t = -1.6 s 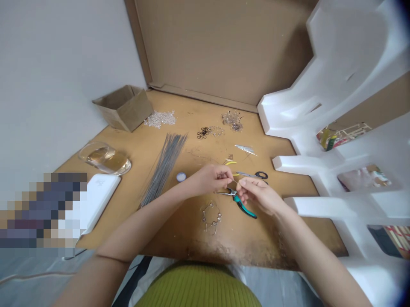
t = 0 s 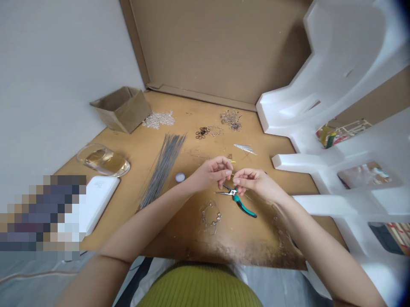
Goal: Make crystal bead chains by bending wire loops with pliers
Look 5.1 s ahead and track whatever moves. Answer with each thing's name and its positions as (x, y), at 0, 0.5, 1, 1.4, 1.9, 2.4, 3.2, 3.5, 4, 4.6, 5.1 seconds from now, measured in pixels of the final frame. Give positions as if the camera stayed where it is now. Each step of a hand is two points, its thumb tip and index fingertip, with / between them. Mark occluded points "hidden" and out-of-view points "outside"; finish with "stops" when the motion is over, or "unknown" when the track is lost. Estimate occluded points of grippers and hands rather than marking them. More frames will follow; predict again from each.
teal-handled needle-nose pliers: (236, 196) (236, 196) (236, 196) (236, 196) (236, 196) (236, 196) (238, 193) (265, 182) (260, 179) stops
small wire link with crystal bead: (232, 177) (231, 180) (231, 184) (231, 185) (231, 179) (233, 176) (229, 174) (225, 169) (226, 175) stops
left hand: (234, 173)/(231, 171) (235, 183)/(234, 186) (229, 183)/(228, 186) (231, 182)/(229, 186) (232, 179)/(228, 180) (234, 176)/(229, 178) (231, 175)/(226, 177) (227, 170)/(222, 173) (230, 174)/(222, 175) stops
right hand: (234, 182)/(234, 182) (232, 186)/(230, 187) (232, 186)/(233, 189) (233, 189)/(233, 189) (231, 184)/(232, 188) (232, 177)/(233, 184) (250, 202)/(244, 189) (263, 195)/(258, 186) (273, 177)/(264, 168) stops

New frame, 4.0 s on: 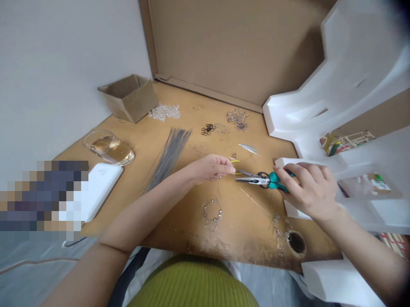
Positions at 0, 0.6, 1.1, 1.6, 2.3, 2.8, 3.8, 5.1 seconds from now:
teal-handled needle-nose pliers: (272, 180) (272, 180) (271, 180) (271, 180) (275, 184) (274, 184) (267, 189) (252, 202)
small wire link with crystal bead: (235, 173) (236, 175) (235, 175) (235, 175) (240, 173) (241, 174) (239, 167) (236, 191)
left hand: (240, 172)/(230, 173) (240, 174)/(231, 174) (239, 173)/(231, 175) (238, 173)/(230, 175) (239, 173)/(233, 176) (240, 175)/(234, 178) (239, 167)/(234, 170) (238, 193)/(236, 195)
right hand: (279, 179)/(272, 169) (277, 181)/(271, 170) (277, 180)/(274, 169) (279, 180)/(275, 170) (284, 190)/(274, 175) (282, 191)/(273, 178) (272, 197)/(266, 185) (235, 196)/(233, 180)

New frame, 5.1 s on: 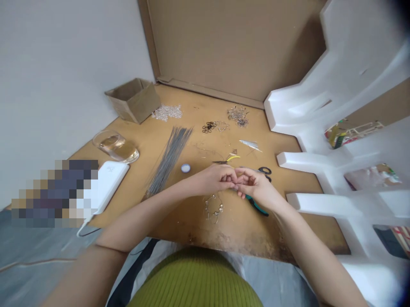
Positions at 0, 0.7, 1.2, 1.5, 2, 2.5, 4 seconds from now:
crystal bead and wire chain: (214, 206) (216, 208) (248, 166) (247, 164) (245, 169) (253, 170) (247, 160)
small wire link with crystal bead: (235, 183) (236, 174) (260, 152) (254, 155) (253, 156) hidden hidden
left hand: (236, 184)/(235, 187) (220, 192)/(217, 195) (242, 150)/(236, 157) (246, 146)/(238, 153) (248, 152)/(240, 158) (255, 160)/(248, 164) (246, 151)/(243, 157)
right hand: (233, 188)/(232, 173) (238, 175)/(236, 176) (263, 153)/(259, 155) (260, 157)/(253, 158) (257, 158)/(251, 162) (257, 157)/(252, 160) (249, 157)/(247, 155)

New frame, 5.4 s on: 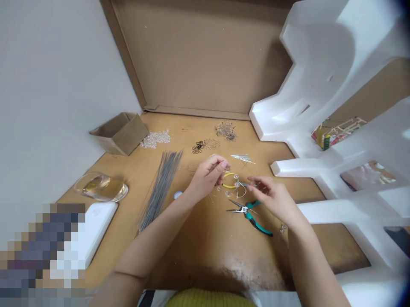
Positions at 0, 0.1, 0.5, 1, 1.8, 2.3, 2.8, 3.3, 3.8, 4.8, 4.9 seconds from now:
teal-handled needle-nose pliers: (248, 212) (248, 212) (246, 207) (270, 197) (266, 197) (267, 198) (275, 193) (275, 191) (269, 187) (271, 192) (281, 185)
crystal bead and wire chain: (231, 185) (231, 185) (229, 187) (228, 197) (231, 195) (233, 195) (237, 180) (232, 186) (233, 189) stops
left hand: (228, 163)/(228, 169) (227, 162)/(227, 168) (227, 165)/(227, 172) (227, 171)/(226, 180) (227, 172)/(227, 179) (230, 172)/(230, 179) (230, 169)/(229, 169) (228, 168)/(227, 175) (230, 169)/(230, 174) (231, 171)/(229, 175) (234, 172)/(230, 178)
right hand: (248, 190)/(246, 182) (250, 207)/(248, 193) (256, 219)/(250, 203) (282, 212)/(267, 203) (279, 212)/(266, 207) (278, 211)/(268, 201) (283, 206)/(275, 199) (286, 201)/(281, 183) (281, 195)/(279, 182) (281, 198)/(273, 185) (275, 194)/(271, 186)

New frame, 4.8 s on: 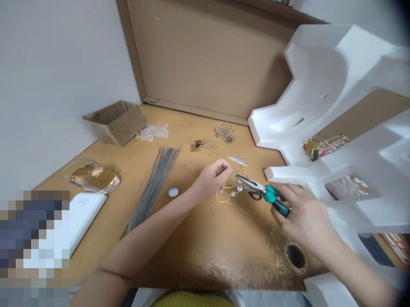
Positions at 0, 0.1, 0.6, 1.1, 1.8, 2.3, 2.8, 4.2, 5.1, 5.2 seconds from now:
teal-handled needle-nose pliers: (268, 194) (278, 188) (266, 177) (267, 181) (275, 180) (270, 202) stops
crystal bead and wire chain: (229, 192) (232, 192) (236, 197) (243, 205) (250, 206) (237, 197) (240, 195) (240, 199) stops
left hand: (232, 171)/(229, 174) (235, 173)/(230, 177) (242, 178)/(236, 187) (246, 184)/(241, 194) (249, 188)/(246, 195) (237, 175)/(235, 183) (237, 178)/(236, 183) stops
right hand: (276, 200)/(269, 187) (271, 196)/(267, 188) (251, 188)/(253, 185) (252, 187)/(252, 185) (258, 186)/(258, 181) (274, 207)/(275, 191) (274, 203)/(277, 190) (273, 204)/(275, 189) (275, 204)/(278, 193) (275, 204)/(277, 191)

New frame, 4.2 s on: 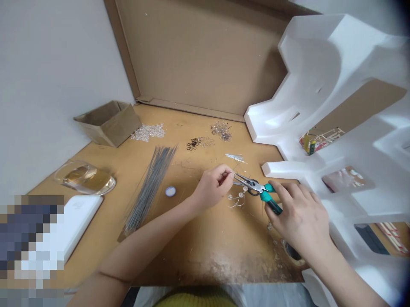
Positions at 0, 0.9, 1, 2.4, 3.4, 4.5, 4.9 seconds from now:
teal-handled needle-nose pliers: (265, 193) (266, 194) (266, 194) (266, 199) (252, 206) (237, 208) (237, 208)
crystal bead and wire chain: (236, 195) (238, 196) (238, 196) (243, 196) (233, 180) (234, 177) (227, 177)
left hand: (233, 175)/(231, 181) (234, 176)/(231, 182) (234, 176)/(231, 182) (235, 179)/(235, 182) (230, 169)/(230, 168) (232, 172)/(230, 169) (227, 168)/(227, 163)
right hand: (269, 198)/(271, 183) (271, 198)/(273, 187) (271, 198)/(273, 186) (268, 203)/(275, 200) (253, 211)/(258, 205) (244, 180)/(240, 178) (234, 174)/(230, 178)

